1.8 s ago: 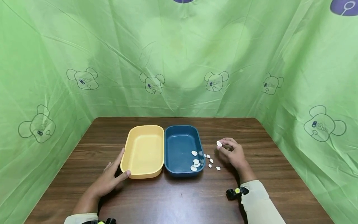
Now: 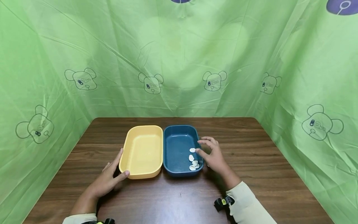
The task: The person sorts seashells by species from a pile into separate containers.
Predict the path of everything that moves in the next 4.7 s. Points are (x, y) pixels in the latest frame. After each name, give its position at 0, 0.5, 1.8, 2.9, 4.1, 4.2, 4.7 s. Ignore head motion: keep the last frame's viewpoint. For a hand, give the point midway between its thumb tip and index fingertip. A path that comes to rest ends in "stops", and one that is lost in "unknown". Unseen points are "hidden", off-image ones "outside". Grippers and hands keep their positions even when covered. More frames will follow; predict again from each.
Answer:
small white seashell: (204, 155) (204, 155) (204, 155) (204, 154) (209, 144) (210, 144) (208, 140)
right hand: (196, 147) (203, 143) (204, 155) (203, 156) (208, 146) (208, 146) (207, 142)

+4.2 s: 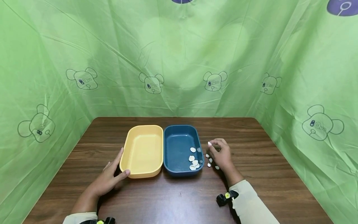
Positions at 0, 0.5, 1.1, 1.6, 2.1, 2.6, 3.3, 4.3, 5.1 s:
small white seashell: (210, 144) (209, 140) (198, 138) (180, 142) (165, 148) (157, 152) (156, 161) stops
right hand: (209, 145) (207, 142) (196, 139) (177, 144) (162, 150) (155, 154) (155, 153) (181, 145) (201, 146)

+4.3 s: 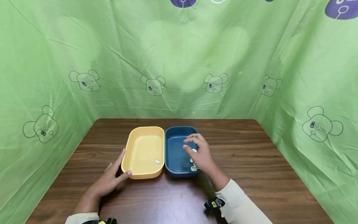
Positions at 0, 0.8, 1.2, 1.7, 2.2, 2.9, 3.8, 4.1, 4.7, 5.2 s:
small white seashell: (208, 157) (208, 157) (208, 157) (208, 157) (208, 157) (209, 157) (209, 155) (209, 154) (210, 148) (210, 144)
right hand: (182, 146) (202, 147) (206, 147) (210, 152) (207, 157) (207, 159) (208, 157) (207, 156) (209, 150) (209, 145)

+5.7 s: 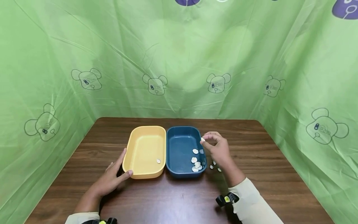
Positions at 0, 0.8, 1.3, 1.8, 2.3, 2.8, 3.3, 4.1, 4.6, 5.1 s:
small white seashell: (202, 140) (178, 145) (163, 155) (161, 151) (160, 148) stops
right hand: (201, 141) (176, 148) (159, 158) (157, 157) (163, 153) (175, 149) (194, 145) (210, 150) (214, 153) (215, 157)

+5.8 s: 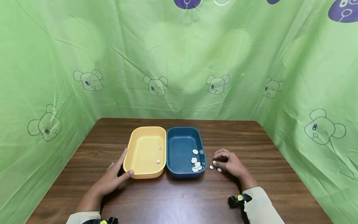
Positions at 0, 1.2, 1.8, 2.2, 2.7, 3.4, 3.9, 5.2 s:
small white seashell: (214, 162) (214, 162) (214, 162) (214, 161) (214, 160) (215, 156) (215, 151) (187, 149)
right hand: (213, 163) (213, 165) (212, 165) (213, 164) (213, 162) (213, 158) (213, 151) (184, 151)

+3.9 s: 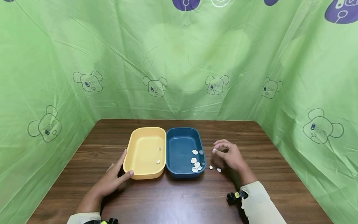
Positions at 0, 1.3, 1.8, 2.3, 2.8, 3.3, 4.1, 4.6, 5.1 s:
small white seashell: (214, 151) (187, 149) (172, 153) (166, 155) (161, 158) hidden hidden hidden hidden
right hand: (213, 151) (184, 151) (169, 154) (163, 157) (159, 159) (161, 158) (173, 151) (185, 150) (197, 152)

